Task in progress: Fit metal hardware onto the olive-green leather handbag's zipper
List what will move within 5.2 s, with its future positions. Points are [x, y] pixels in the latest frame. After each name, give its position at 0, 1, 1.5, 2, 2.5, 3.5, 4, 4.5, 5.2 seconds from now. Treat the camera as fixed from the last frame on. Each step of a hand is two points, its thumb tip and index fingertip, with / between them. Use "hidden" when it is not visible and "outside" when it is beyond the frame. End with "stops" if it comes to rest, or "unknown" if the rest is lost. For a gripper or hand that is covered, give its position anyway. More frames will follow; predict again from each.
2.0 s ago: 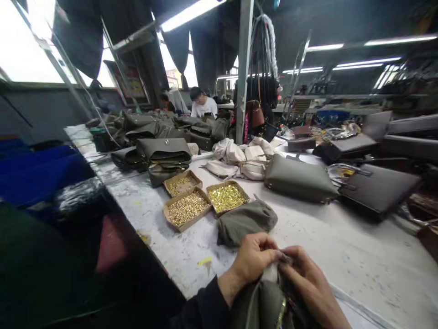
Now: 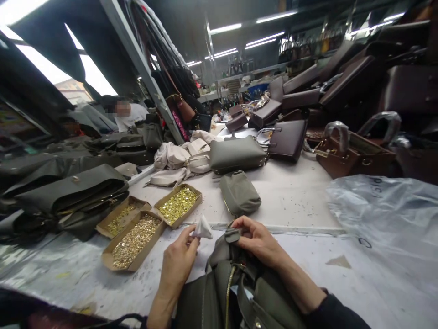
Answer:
olive-green leather handbag with open zipper: [236, 291] [253, 303] [250, 306] [253, 302] [255, 309] [247, 324] [238, 321] [233, 314] [221, 311]
awl with white-wrapped handle: [203, 228] [204, 271] [205, 315] [209, 324] [211, 317] [252, 255] [250, 246] [251, 255] [234, 265]
right hand: [231, 240]/[233, 232] [228, 239]/[233, 235] [225, 242]/[231, 236] [228, 239]/[229, 235] [231, 245]/[228, 238] [241, 236]/[237, 230] [241, 225]/[236, 221] [240, 232]/[237, 222] [257, 289]/[238, 283]

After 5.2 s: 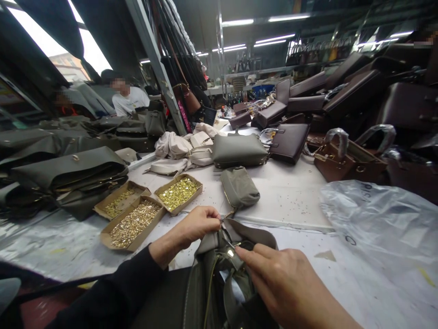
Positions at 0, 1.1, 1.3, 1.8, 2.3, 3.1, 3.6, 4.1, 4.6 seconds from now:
olive-green leather handbag with open zipper: [219, 288] [221, 282] [221, 283] [226, 285] [224, 280] [221, 285] [232, 283] [226, 287] [224, 282]
awl with white-wrapped handle: [234, 249] [248, 294] [249, 297] [247, 296] [226, 238] [223, 241] [279, 231] [279, 234] [279, 236]
left hand: [220, 228]/[220, 226] [221, 228]/[220, 226] [221, 229]/[220, 226] [223, 230]/[218, 227] [223, 230]/[217, 227] [218, 235]/[215, 229] [204, 231]/[213, 220] [202, 230]/[209, 215] [210, 225]/[207, 212]
right hand: [254, 270]/[237, 264] [242, 264]/[227, 254] [238, 264]/[225, 258] [236, 265]/[224, 273] [232, 266]/[222, 246] [237, 271]/[226, 250] [274, 215]/[269, 211] [229, 224]/[226, 211] [219, 227]/[215, 220]

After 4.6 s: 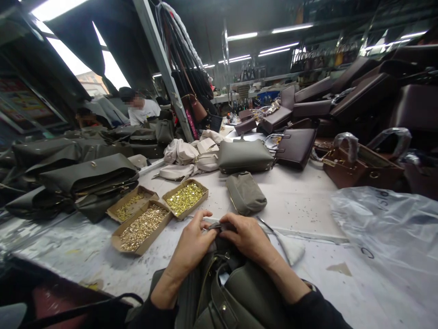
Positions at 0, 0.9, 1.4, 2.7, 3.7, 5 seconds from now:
olive-green leather handbag with open zipper: [229, 291] [227, 284] [232, 286] [229, 285] [220, 295] [182, 273]
left hand: [215, 230]/[212, 217] [219, 229]/[216, 222] [220, 229]/[217, 223] [221, 231]/[218, 223] [210, 256]/[215, 247] [192, 271]/[193, 256]
right hand: [225, 233]/[221, 225] [228, 235]/[222, 226] [227, 236]/[221, 227] [225, 234]/[221, 226] [218, 251]/[215, 249] [176, 230]/[170, 229]

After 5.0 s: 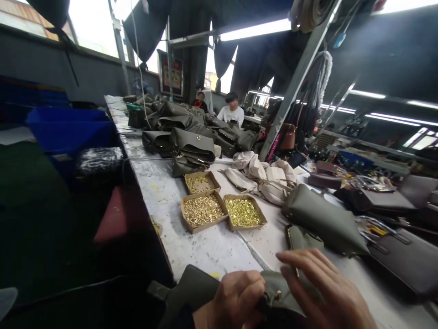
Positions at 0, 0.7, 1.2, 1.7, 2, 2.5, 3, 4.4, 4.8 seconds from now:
olive-green leather handbag with open zipper: [253, 302] [199, 293] [196, 292] [253, 303] outside outside outside outside outside
left hand: [268, 313]/[270, 295] [266, 304]/[269, 293] [261, 304]/[265, 301] [264, 303]/[265, 287] [261, 302]/[270, 298] outside outside outside outside
right hand: [279, 260]/[272, 252] [212, 217]/[209, 220] [209, 210]/[208, 213] [228, 219]/[236, 217] [274, 274]/[278, 274] outside/[309, 323] outside outside outside

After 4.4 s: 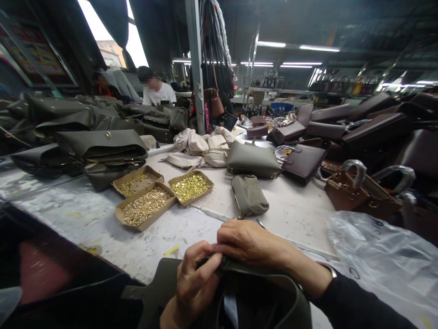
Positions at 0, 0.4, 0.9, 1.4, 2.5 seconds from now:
olive-green leather handbag with open zipper: [236, 297] [237, 297] [236, 295] [237, 294] [217, 303]
left hand: [211, 264]/[222, 261] [209, 263]/[223, 262] [212, 262]/[224, 261] [211, 262]/[221, 259] [195, 233]/[196, 227]
right hand: [216, 251]/[224, 252] [222, 254]/[222, 256] [226, 251]/[221, 254] [223, 250]/[217, 252] [256, 324]/[235, 233]

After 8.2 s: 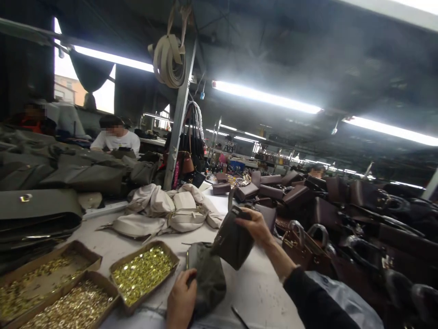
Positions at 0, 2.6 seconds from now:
small olive fabric pouch: [205, 277] outside
closed olive-green leather handbag: [233, 238] outside
left hand: [192, 279]/[197, 271] outside
right hand: [233, 218]/[233, 214] outside

